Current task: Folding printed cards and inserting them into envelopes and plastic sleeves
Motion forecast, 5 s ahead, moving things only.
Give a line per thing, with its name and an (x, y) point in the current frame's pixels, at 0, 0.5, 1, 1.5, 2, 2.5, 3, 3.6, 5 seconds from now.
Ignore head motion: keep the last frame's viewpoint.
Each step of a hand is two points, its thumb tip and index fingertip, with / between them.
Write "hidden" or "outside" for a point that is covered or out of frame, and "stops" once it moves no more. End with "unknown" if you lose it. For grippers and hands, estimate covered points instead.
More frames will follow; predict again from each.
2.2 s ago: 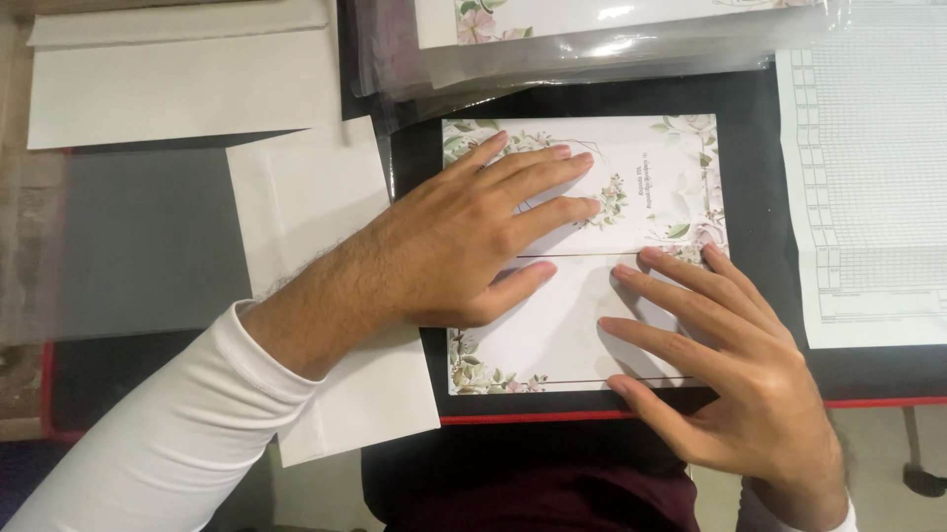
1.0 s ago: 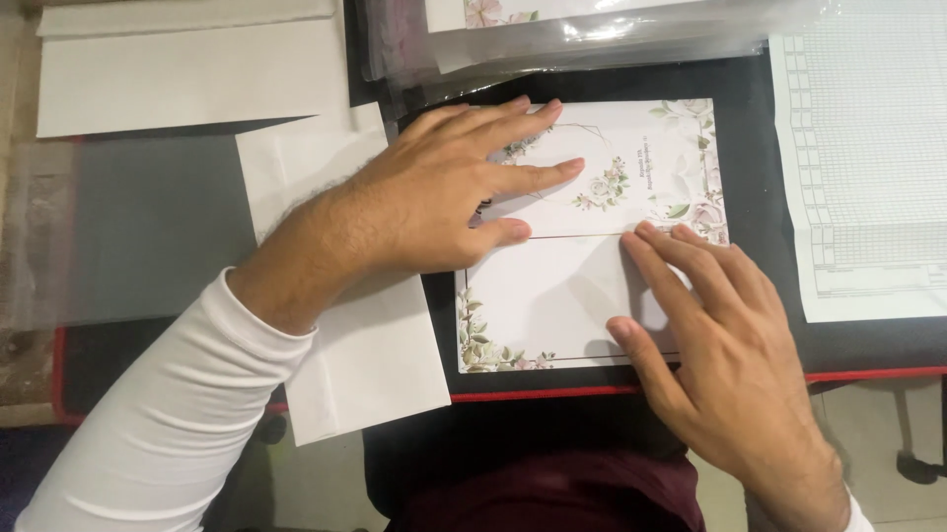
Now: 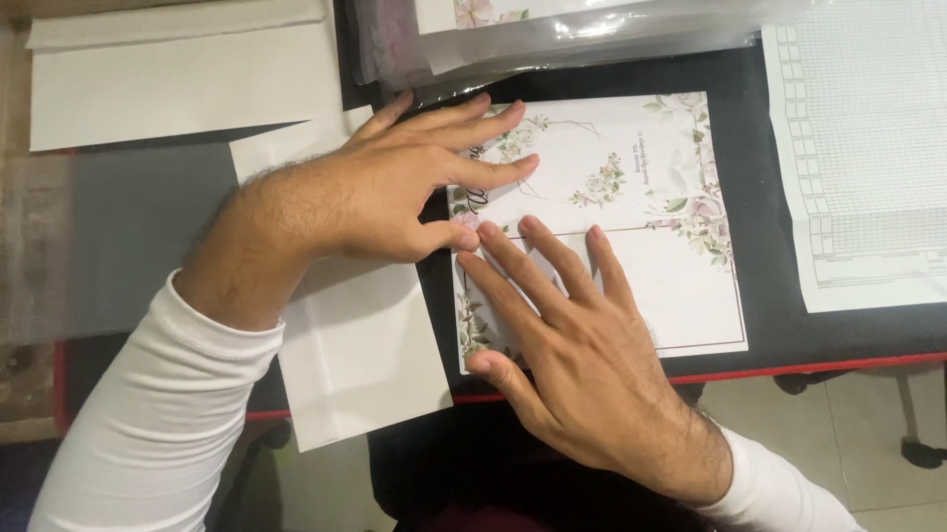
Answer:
unfolded floral invitation card: (595, 229) (602, 231) (590, 230) (596, 232) (598, 234) (577, 142) stops
white paper envelope: (348, 288) (348, 288) (348, 288) (348, 288) (348, 288) (348, 288) (292, 316) (548, 314) (620, 322)
left hand: (469, 237)/(539, 169) (475, 245)/(541, 166) (472, 247)/(538, 167) (515, 320)/(579, 207) (507, 338)/(580, 207) (505, 415)/(530, 242) (269, 464)/(298, 408) (564, 519)/(506, 398) (562, 405)/(548, 394)
right hand: (468, 360)/(463, 253) (578, 339)/(566, 240) (663, 311)/(682, 218) (631, 315)/(680, 221) (576, 401)/(593, 281) (588, 360)/(605, 319) (564, 333)/(565, 307) (574, 351)/(526, 335) (691, 337)/(629, 297)

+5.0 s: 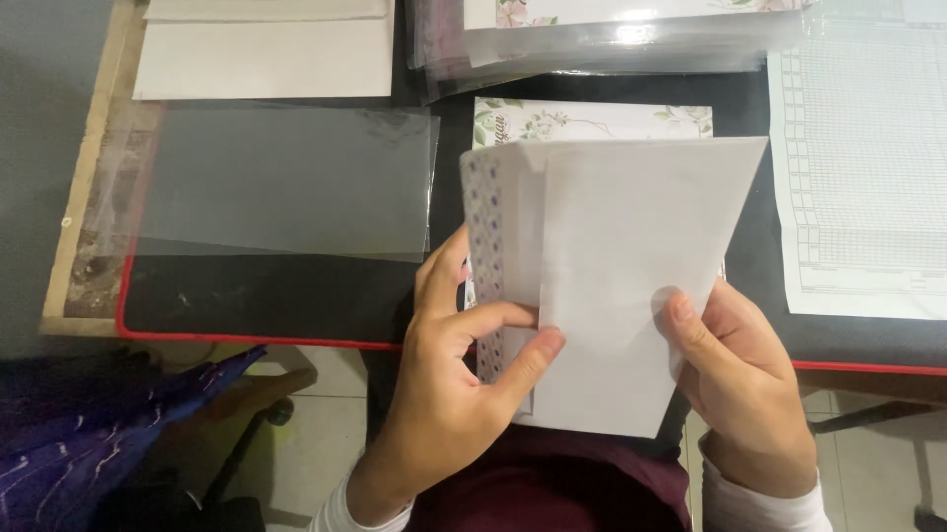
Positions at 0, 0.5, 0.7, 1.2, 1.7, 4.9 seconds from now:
white paper envelope: (614, 284) (603, 295) (639, 292) (746, 235) (557, 220) (221, 37)
pale green timesheet form: hidden (536, 295) (542, 300) (441, 181) stops
left hand: (554, 338)/(543, 331) (549, 343)/(526, 341) (533, 330)/(514, 343) (512, 305)/(482, 221) (546, 349)/(480, 234) (227, 59)/(200, 41)
right hand: (675, 297)/(625, 266) (673, 305)/(628, 259) (705, 293)/(656, 246) (810, 260)/(810, 234) (592, 273)/(611, 187) (737, 344)/(710, 282)

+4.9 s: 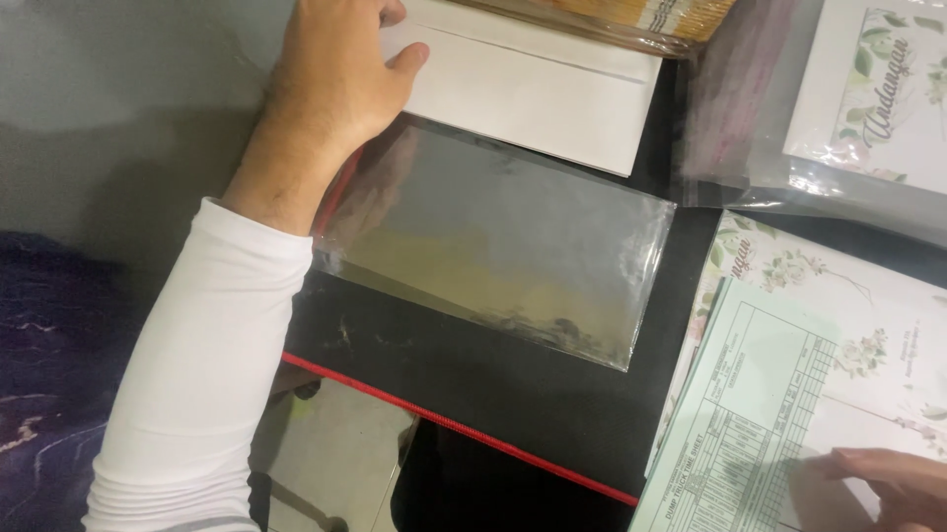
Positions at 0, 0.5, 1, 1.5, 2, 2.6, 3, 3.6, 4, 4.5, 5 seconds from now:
pale green timesheet form: (740, 421) (740, 421) (715, 428) (806, 520) (836, 500) (826, 468) (842, 430) (861, 430) (764, 367) (773, 382) (804, 400)
right hand: outside/(847, 449) (815, 482)/(838, 436) (823, 475)/(854, 436) outside/(915, 505) outside (924, 473)/outside outside outside outside outside outside/(913, 407)

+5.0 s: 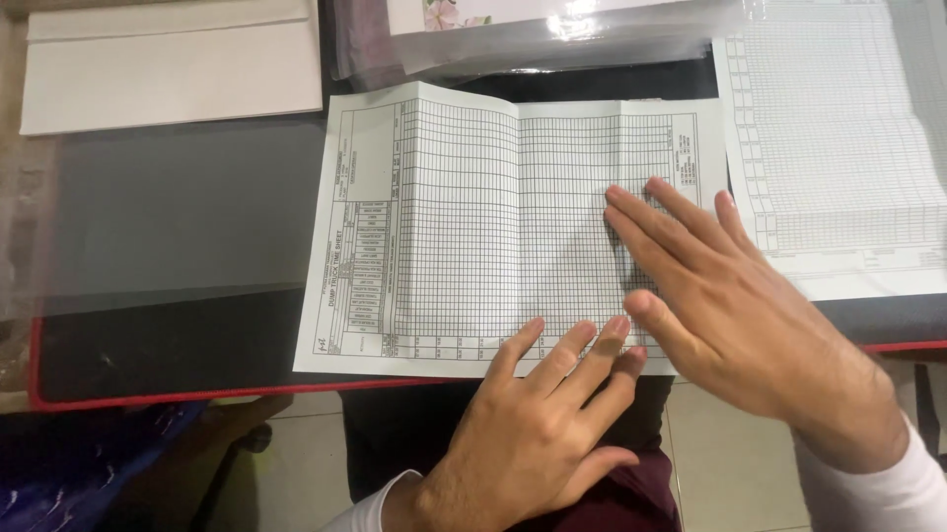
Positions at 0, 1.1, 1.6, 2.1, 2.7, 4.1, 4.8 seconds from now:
left hand: (637, 456)/(630, 358) (637, 349)/(631, 347) (592, 386)/(564, 330) (527, 423)/(454, 321) (539, 418)/(468, 322) (433, 332)/(423, 141) (412, 331)/(428, 144)
right hand: (624, 299)/(602, 208) (606, 292)/(605, 114) (607, 295)/(605, 115) (597, 290)/(557, 146) (470, 276)/(413, 210) (430, 313)/(425, 125) (540, 308)/(520, 173)

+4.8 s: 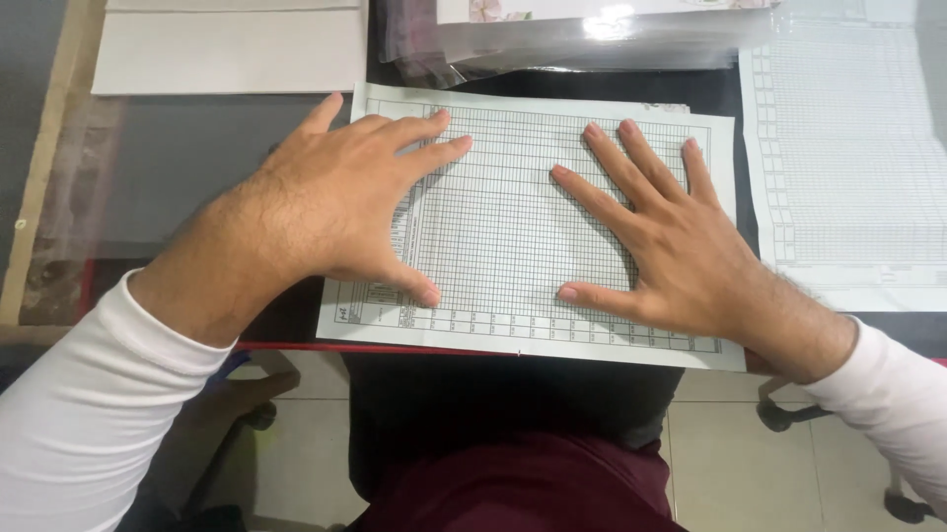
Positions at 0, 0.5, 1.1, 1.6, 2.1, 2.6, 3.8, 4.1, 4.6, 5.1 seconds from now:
pale green timesheet form: (533, 229) (524, 224) (548, 227) (776, 289) (928, 287) (907, 185) (894, 170) (892, 170) (854, 151) (854, 151)
left hand: (437, 314)/(468, 137) (431, 313)/(465, 137) (536, 387)/(579, 280) (671, 301)/(714, 287) (849, 183)/(856, 184) (788, 259)/(861, 231) (774, 269)/(799, 216) (776, 271)/(791, 220) (752, 239)/(753, 230) (574, 324)/(545, 252)
right hand: (565, 298)/(554, 166) (632, 402)/(642, 229) (746, 321)/(723, 321) unknown

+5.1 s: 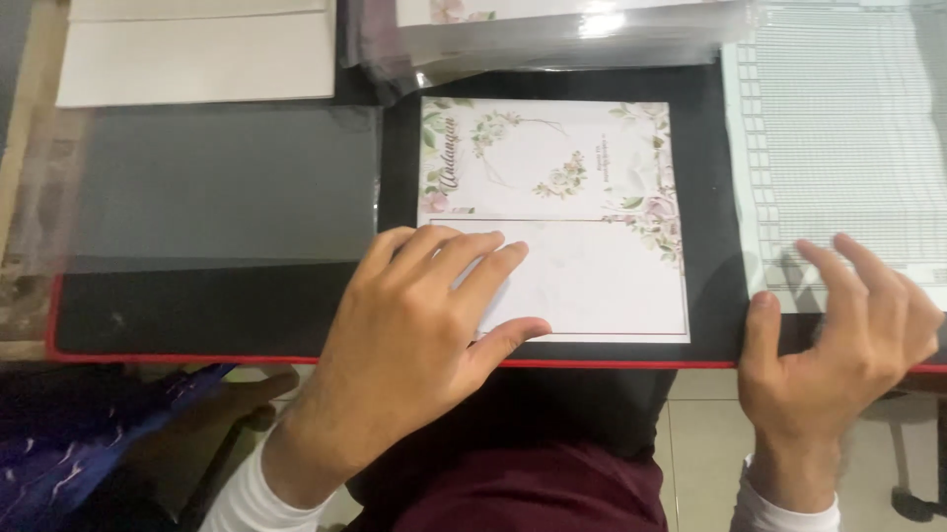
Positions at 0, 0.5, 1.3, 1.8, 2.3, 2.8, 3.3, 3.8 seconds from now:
unfolded floral invitation card: (552, 220) (552, 220) (520, 220) (505, 132) stops
folded floral invitation card with white backing: (547, 9) (547, 9) (547, 9) (547, 9) outside (586, 191) (613, 241) (598, 282)
clear plastic sleeve: (547, 19) (547, 19) (547, 19) (547, 19) outside (546, 204) (580, 249) (554, 301)
left hand: (548, 328)/(517, 255) (507, 313)/(477, 276) (456, 282)/(429, 195) (527, 192)/(507, 95) (500, 21)/(507, 56) (537, 256)/(547, 244) (477, 372)/(410, 274) (385, 345)/(386, 291)
right hand: (774, 288)/(795, 253) (583, 283)/(588, 228) (607, 220)/(608, 176) (625, 214)/(628, 180) (679, 222)/(672, 164) (836, 250)/(727, 256) (734, 313)/(745, 259) (745, 282)/(760, 215)

